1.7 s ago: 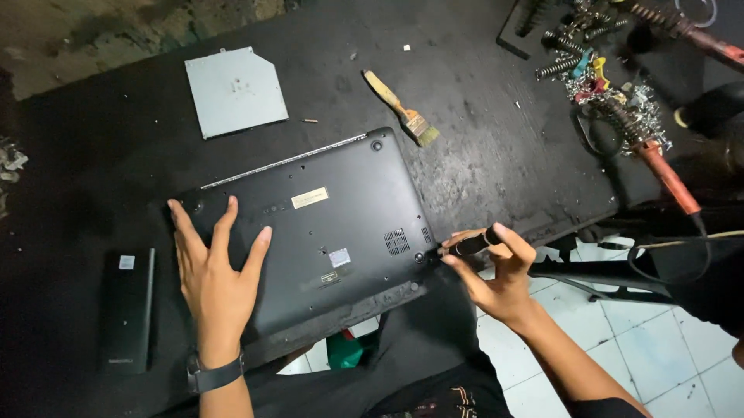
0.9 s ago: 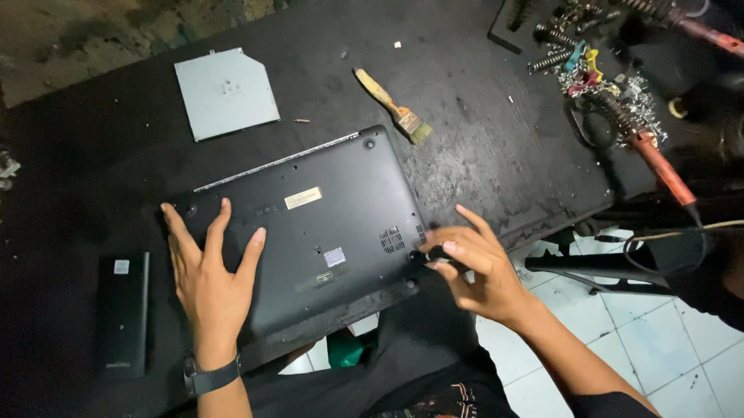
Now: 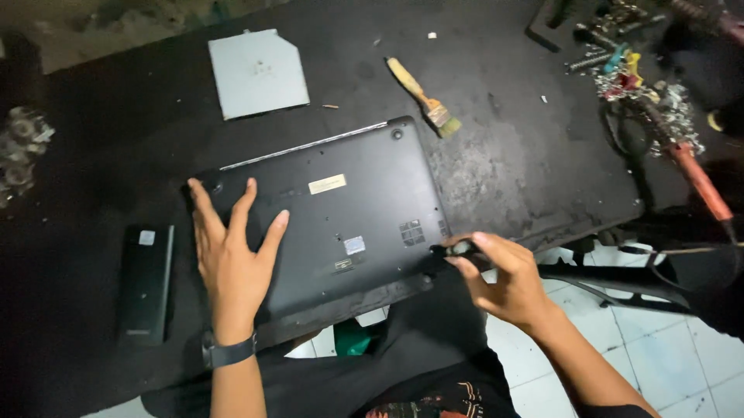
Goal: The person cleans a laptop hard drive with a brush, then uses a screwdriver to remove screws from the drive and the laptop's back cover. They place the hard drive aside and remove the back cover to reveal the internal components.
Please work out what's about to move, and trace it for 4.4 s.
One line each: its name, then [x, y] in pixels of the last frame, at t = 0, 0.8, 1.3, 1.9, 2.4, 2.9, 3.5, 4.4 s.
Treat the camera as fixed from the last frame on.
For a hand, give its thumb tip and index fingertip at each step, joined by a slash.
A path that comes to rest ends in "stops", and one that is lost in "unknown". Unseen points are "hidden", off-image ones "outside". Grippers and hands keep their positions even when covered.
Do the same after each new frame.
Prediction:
black and silver screwdriver: [460, 248] [414, 275] [406, 274] [343, 279] [315, 304] [310, 303] [285, 294] [214, 344]
left hand: [283, 218]/[253, 181] [281, 218]/[249, 183] [278, 220]/[247, 185] [276, 220]/[244, 186] [275, 220]/[244, 187] [274, 221]/[241, 188] [260, 235]/[233, 202] [226, 326]/[226, 241]
right hand: [453, 260]/[475, 231] [405, 281]/[418, 267] [397, 280]/[403, 264] [341, 296]/[358, 257] [327, 304]/[296, 316] [319, 302]/[296, 306] [292, 313]/[275, 269] [229, 338]/[193, 349]

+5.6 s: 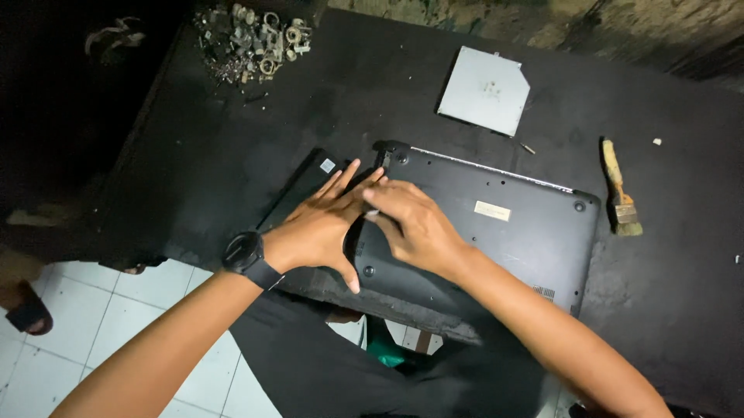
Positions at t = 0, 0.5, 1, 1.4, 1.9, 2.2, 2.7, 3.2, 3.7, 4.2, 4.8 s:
black and silver screwdriver: [372, 214] [415, 148] [404, 125] [404, 132] [367, 167] [306, 195] [311, 328] [305, 318] [341, 297] [352, 297] [364, 293]
black laptop back cover: [474, 245] [474, 245] [474, 245] [474, 245] [474, 245] [474, 245] [476, 245] [475, 243] [487, 238] [529, 178] outside
left hand: [360, 298]/[374, 189] [355, 300]/[386, 182] [353, 296]/[385, 185] [353, 295]/[385, 186] [391, 185]/[380, 129] [302, 178]/[323, 180] [310, 304]/[333, 325] [328, 304]/[334, 295] [371, 277]/[347, 288] [381, 282]/[385, 269] [390, 284]/[393, 256]
right hand: [368, 217]/[363, 184] [393, 165]/[432, 123] [393, 144]/[421, 88] [394, 144]/[408, 97] [378, 182]/[379, 161] [367, 200]/[379, 182] [355, 200]/[372, 198] [360, 190]/[377, 192] [465, 154]/[476, 116] [605, 127]/[617, 116] outside

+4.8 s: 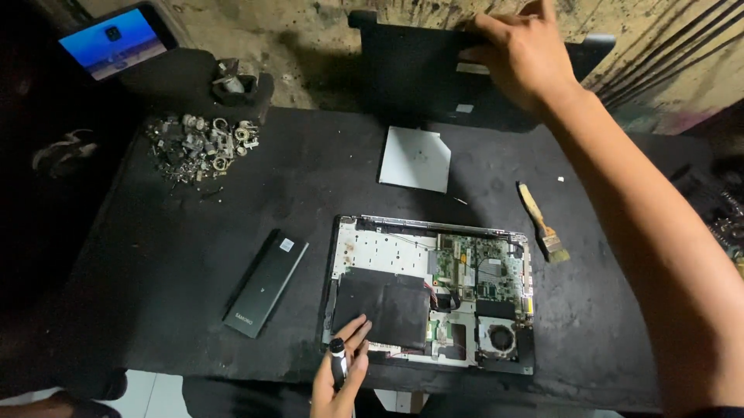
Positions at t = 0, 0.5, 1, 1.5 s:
right hand: [466, 45]/[481, 35] [468, 48]/[467, 32] [473, 34]/[473, 10] [468, 171]/[459, 174]

